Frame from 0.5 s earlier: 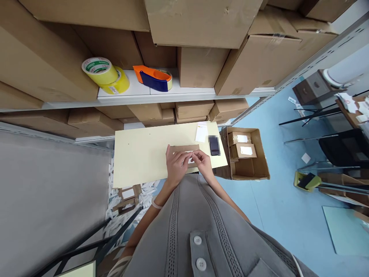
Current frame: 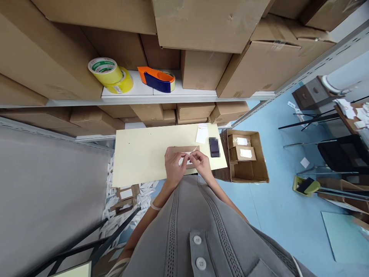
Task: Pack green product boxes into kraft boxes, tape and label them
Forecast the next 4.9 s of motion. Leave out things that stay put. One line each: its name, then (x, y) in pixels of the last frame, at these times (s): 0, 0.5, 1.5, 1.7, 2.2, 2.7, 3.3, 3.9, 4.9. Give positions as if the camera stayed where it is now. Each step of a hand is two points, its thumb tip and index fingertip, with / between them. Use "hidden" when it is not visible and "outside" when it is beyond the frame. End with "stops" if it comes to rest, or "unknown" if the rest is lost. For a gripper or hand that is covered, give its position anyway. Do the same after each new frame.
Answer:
white shipping label: (189, 154) (149, 161) outside outside (117, 189) (170, 155) (189, 156) (186, 156) (184, 158)
white label backing sheet: hidden (163, 161) (71, 240) (73, 240) hidden hidden hidden hidden hidden
left hand: (187, 157)/(188, 158) (135, 165)/(138, 166) outside outside (136, 188)/(136, 185) (164, 165)/(159, 162) (179, 160)/(177, 160) (177, 159)/(175, 161) (175, 163)/(174, 167)
right hand: (190, 156)/(190, 159) (174, 164)/(176, 167) (96, 225)/(82, 223) (113, 221)/(100, 216) (132, 185)/(136, 188) (177, 160)/(180, 162) (196, 160)/(199, 165) (200, 153)/(201, 156) (194, 154)/(193, 154)

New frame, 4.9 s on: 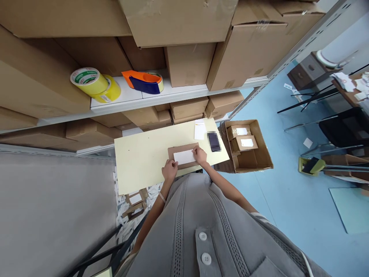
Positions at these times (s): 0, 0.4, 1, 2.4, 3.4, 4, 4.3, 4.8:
right hand: (194, 151)/(193, 152) (193, 151)/(194, 152) (193, 150)/(194, 150) (195, 160)/(199, 158) (182, 157)/(184, 154) unknown

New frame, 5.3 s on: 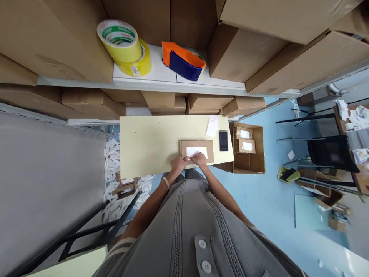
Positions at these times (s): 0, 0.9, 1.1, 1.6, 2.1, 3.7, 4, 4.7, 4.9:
small kraft box: (197, 152) (197, 152) (196, 153) (199, 156) (246, 166) (231, 162) stops
white shipping label: (197, 152) (197, 153) (197, 154) (202, 156) (254, 165) (243, 160) (243, 160) hidden hidden
left hand: (188, 157)/(183, 161) (188, 157)/(184, 161) (188, 158)/(183, 161) (193, 161)/(190, 166) (243, 167)/(239, 170) unknown
right hand: (190, 158)/(193, 160) (210, 158)/(214, 164) (211, 158)/(218, 160) (216, 159)/(216, 166) (269, 174)/(265, 183) (254, 174)/(251, 171) (248, 174)/(246, 170) (237, 167)/(234, 164) (234, 167)/(231, 165)

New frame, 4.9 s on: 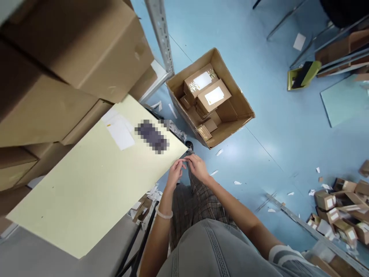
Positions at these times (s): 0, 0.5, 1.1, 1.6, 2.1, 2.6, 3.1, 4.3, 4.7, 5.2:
green product box: hidden outside outside outside outside outside outside outside outside (103, 228)
left hand: (183, 162)/(186, 162) outside/(139, 270) outside outside outside outside outside outside outside (114, 239)/(97, 235)
right hand: (189, 161)/(184, 160) (159, 251)/(152, 254) outside outside outside outside outside outside outside (115, 229)/(124, 222)

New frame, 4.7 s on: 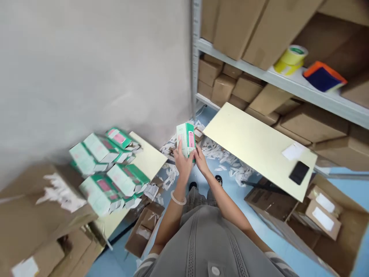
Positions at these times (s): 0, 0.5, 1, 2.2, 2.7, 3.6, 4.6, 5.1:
green product box: (186, 138) (257, 153) (259, 146) (258, 139) (253, 142) (274, 145) (280, 142) (280, 142)
white bottle with pale blue cap: hidden hidden hidden hidden hidden (244, 129) (272, 134) (267, 135)
left hand: (192, 152)/(181, 141) (258, 161)/(253, 150) (255, 155)/(257, 147) (249, 144)/(251, 134) (246, 146)/(241, 136) (237, 126)/(235, 126) (256, 132)/(255, 139) (266, 132)/(264, 130)
right hand: (194, 150)/(192, 144) (258, 160)/(252, 162) (260, 145)/(265, 147) (263, 136)/(267, 138) (263, 141)/(266, 145) (288, 152)/(285, 156) (288, 130)/(289, 126) (263, 140)/(270, 131)

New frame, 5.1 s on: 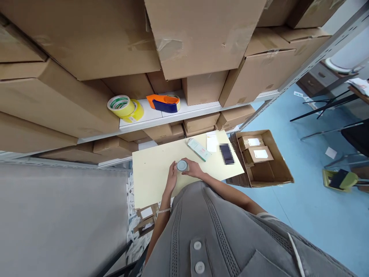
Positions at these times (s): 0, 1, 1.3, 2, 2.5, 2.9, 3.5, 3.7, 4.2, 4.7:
white bottle with pale blue cap: (182, 167) (188, 162) (185, 165) (178, 166) (182, 161) (179, 158) (185, 162) (183, 162) (157, 123) (128, 90)
left hand: (178, 167)/(177, 163) (193, 164)/(189, 156) (189, 164)/(184, 159) (179, 166)/(173, 162) (185, 161)/(179, 159) (164, 154)/(168, 162) unknown
right hand: (182, 175)/(180, 162) (189, 168)/(185, 159) (187, 170)/(182, 162) (180, 173)/(177, 163) (187, 171)/(187, 161) (191, 156)/(190, 151) (197, 156)/(194, 166) (196, 155)/(190, 167) (175, 128)/(174, 105) (156, 63)/(148, 86)

